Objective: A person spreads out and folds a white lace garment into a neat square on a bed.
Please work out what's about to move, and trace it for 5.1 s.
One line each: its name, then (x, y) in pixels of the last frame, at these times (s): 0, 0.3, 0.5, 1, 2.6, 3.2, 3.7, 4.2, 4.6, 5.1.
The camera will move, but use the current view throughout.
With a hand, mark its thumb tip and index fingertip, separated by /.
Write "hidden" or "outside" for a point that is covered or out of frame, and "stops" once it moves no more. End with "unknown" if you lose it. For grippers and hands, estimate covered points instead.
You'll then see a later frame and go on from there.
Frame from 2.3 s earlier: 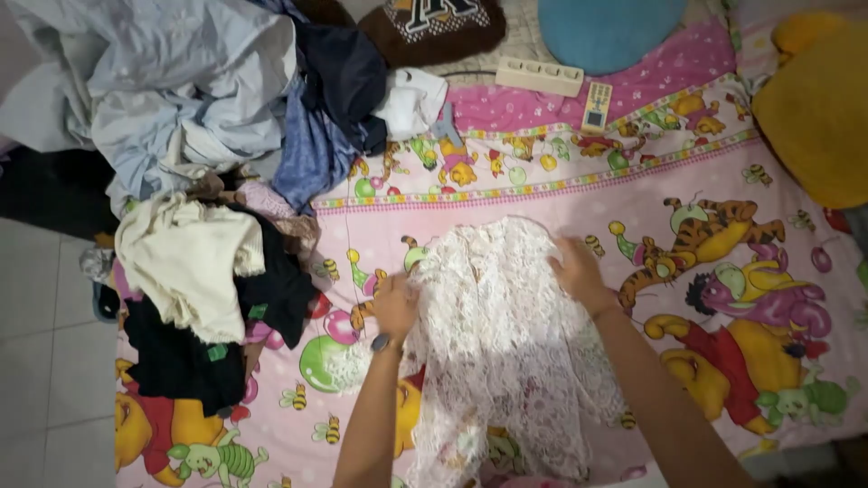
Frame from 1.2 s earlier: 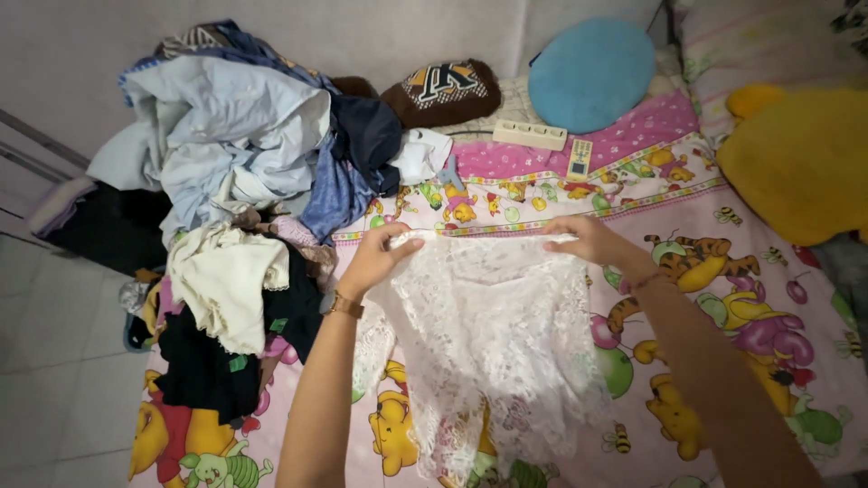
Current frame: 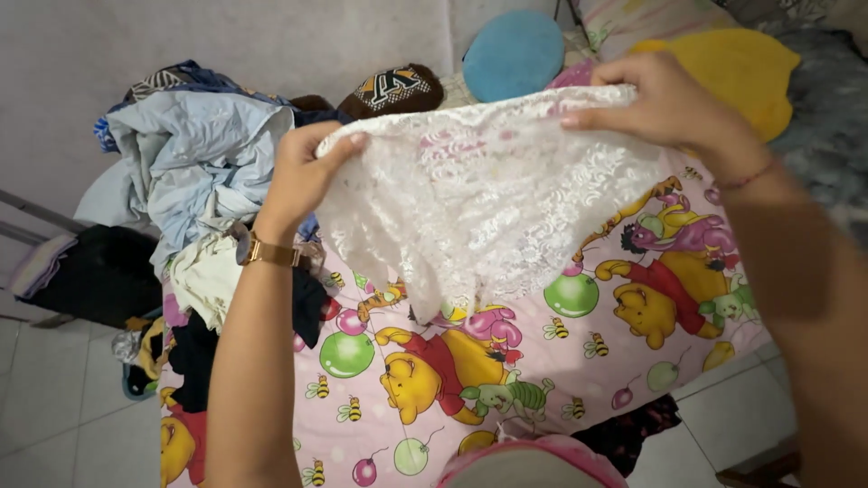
white lace blouse: (477, 203) (489, 209) (487, 217) (529, 183) (517, 247) (487, 241) (481, 253) stops
left hand: (365, 134)/(343, 166) (378, 167)/(370, 169) (368, 160)/(356, 163) (345, 121)/(341, 145) (315, 220)/(320, 240) (374, 187)/(370, 192) (436, 230)/(431, 224) (496, 322)/(484, 316) (488, 321)/(485, 323) (484, 318)/(483, 321)
right hand: (566, 124)/(619, 118) (624, 105)/(615, 101) (608, 107)/(668, 89) (678, 76)/(669, 79) (800, 168)/(825, 176) (577, 131)/(583, 135) (505, 227)/(501, 215) (497, 312)/(489, 303) stops

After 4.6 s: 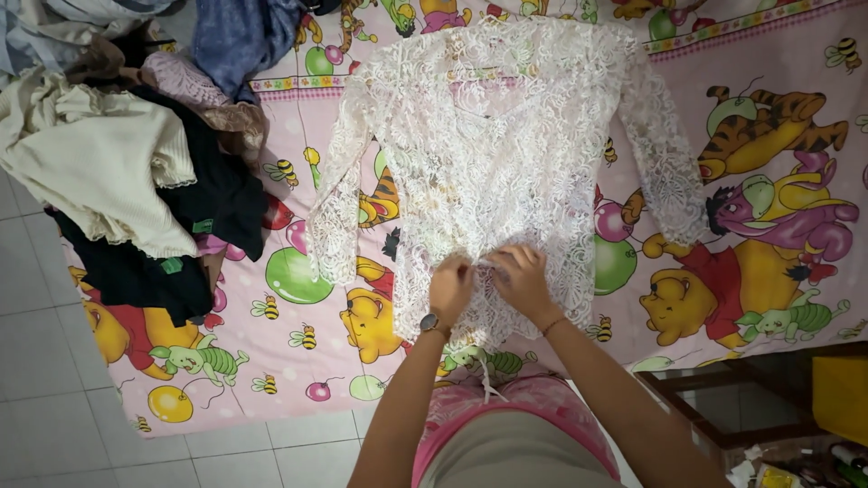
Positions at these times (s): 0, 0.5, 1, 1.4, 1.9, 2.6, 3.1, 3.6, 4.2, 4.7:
left hand: (477, 269)/(473, 269) (472, 268)/(470, 269) (472, 270)/(470, 269) (472, 266)/(473, 268) (451, 266)/(449, 265) (455, 287)/(459, 256) (458, 286)/(452, 256) (463, 289)/(469, 276) (462, 272)/(461, 263) (466, 263)/(464, 262)
right hand: (492, 269)/(486, 258) (490, 270)/(490, 264) (478, 263)/(479, 269) (475, 268)/(478, 267) (497, 277)/(504, 280) (498, 278)/(497, 269) (488, 281)/(493, 270) (488, 284)/(494, 272) (489, 284)/(504, 286) (494, 265)/(505, 282)

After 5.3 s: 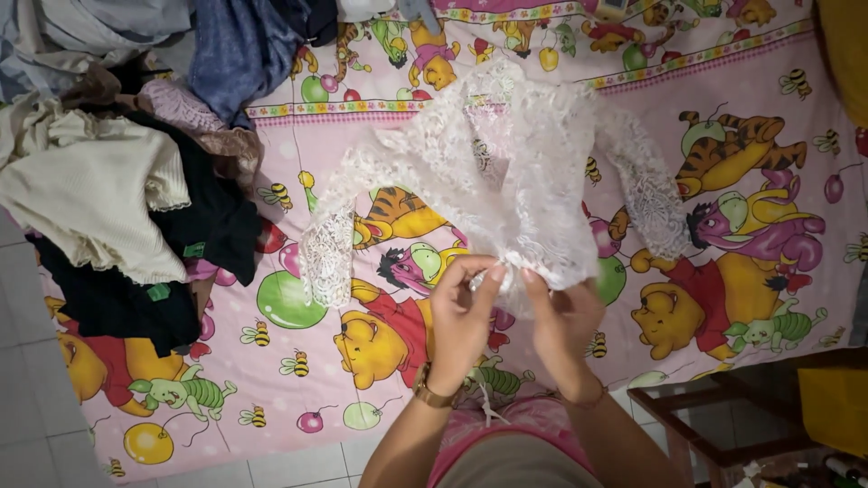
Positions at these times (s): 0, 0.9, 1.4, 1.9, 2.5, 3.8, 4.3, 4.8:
left hand: (500, 266)/(502, 260) (498, 266)/(505, 259) (507, 272)/(511, 274) (507, 272)/(511, 269) (486, 277)/(480, 277) (523, 294)/(521, 297) (520, 293)/(521, 298) (520, 297)/(524, 292)
right hand: (515, 272)/(535, 266) (527, 260)/(543, 308) (532, 269)/(544, 303) (529, 272)/(536, 262) (558, 267)/(540, 265) (537, 283)/(538, 285) stops

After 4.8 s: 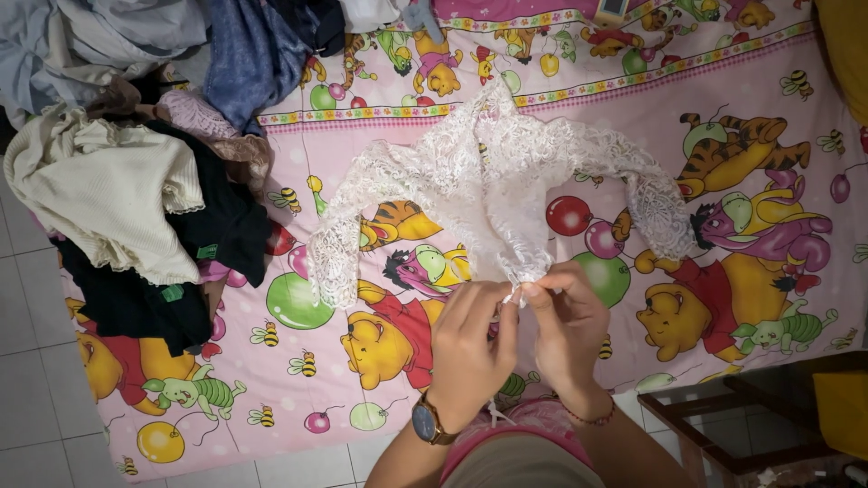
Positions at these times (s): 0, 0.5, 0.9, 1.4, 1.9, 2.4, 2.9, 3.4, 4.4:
white lace blouse: (494, 192) (492, 193) (491, 193) (492, 194) (498, 201) (504, 205) (509, 211) (509, 227) (527, 219)
left hand: (510, 298)/(514, 293) (513, 294)/(515, 297) (505, 292)/(510, 294) (511, 288)/(510, 293) (513, 286)/(514, 292) (515, 296)/(506, 303) (513, 294)/(516, 287) (519, 280)/(518, 284) (524, 240)/(525, 258)
right hand: (528, 285)/(531, 293) (524, 286)/(529, 294) (532, 283)/(528, 285) (528, 283)/(535, 279) (533, 283)/(518, 271) (529, 280)/(525, 279) (548, 282)/(545, 285) (560, 279)/(542, 286) (556, 255)/(548, 251)

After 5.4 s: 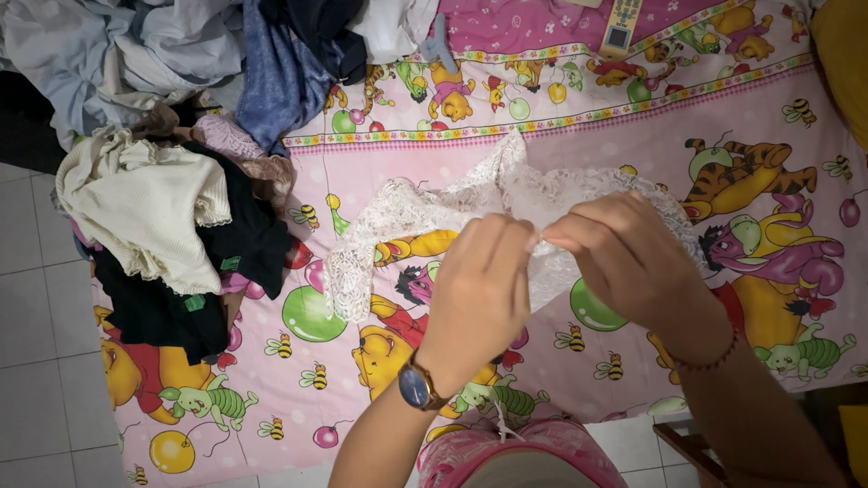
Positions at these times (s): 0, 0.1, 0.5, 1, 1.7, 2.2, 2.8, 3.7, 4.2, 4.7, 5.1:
white lace blouse: (529, 210) (530, 216) (521, 226) (525, 220) (525, 214) stops
left hand: (517, 241)/(533, 236) (503, 234)/(514, 243) (500, 263)/(495, 265) (520, 263)/(528, 265) (529, 266)/(537, 263) (529, 267)/(536, 262) (532, 265)/(536, 264) (539, 263)/(545, 273) (538, 257)/(541, 275) (536, 253)/(547, 278) (532, 250)/(544, 273)
right hand: (559, 229)/(549, 231) (560, 234)/(554, 233) (572, 225)/(568, 228) (571, 240)/(563, 245) (577, 250)/(559, 247) (574, 252)/(556, 244) (575, 255)/(557, 248) (575, 254)/(567, 252) (575, 264)/(558, 255) (572, 250)/(565, 255) (564, 251)/(563, 255)

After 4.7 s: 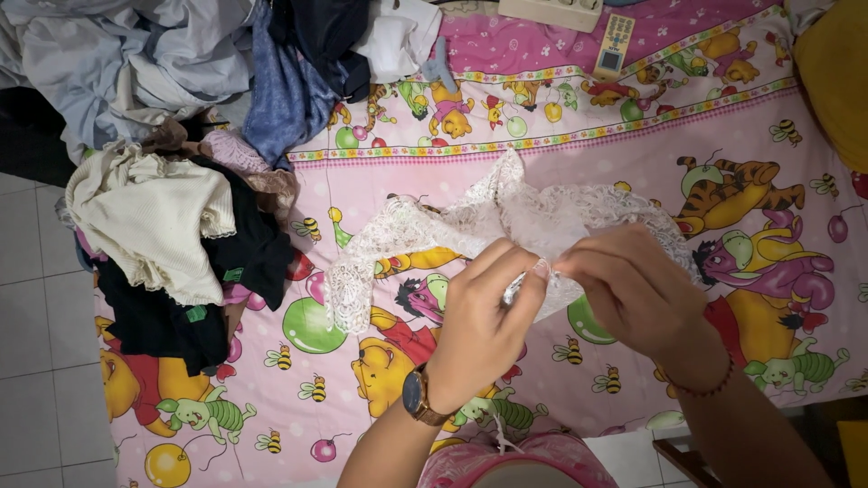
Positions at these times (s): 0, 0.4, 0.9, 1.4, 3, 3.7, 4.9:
white lace blouse: (522, 226) (522, 225) (524, 224) (520, 227) (536, 239) (491, 304) (484, 288)
left hand: (536, 264)/(547, 287) (532, 260)/(543, 283) (532, 262)/(537, 285) (530, 270)/(525, 265) (299, 218)/(307, 187) (385, 353)/(370, 333) (391, 201)/(382, 161)
right hand: (570, 261)/(564, 266) (563, 262)/(562, 266) (556, 255)/(555, 260) (557, 254)/(554, 257) outside (609, 318)/(614, 314) (559, 184)/(575, 131)

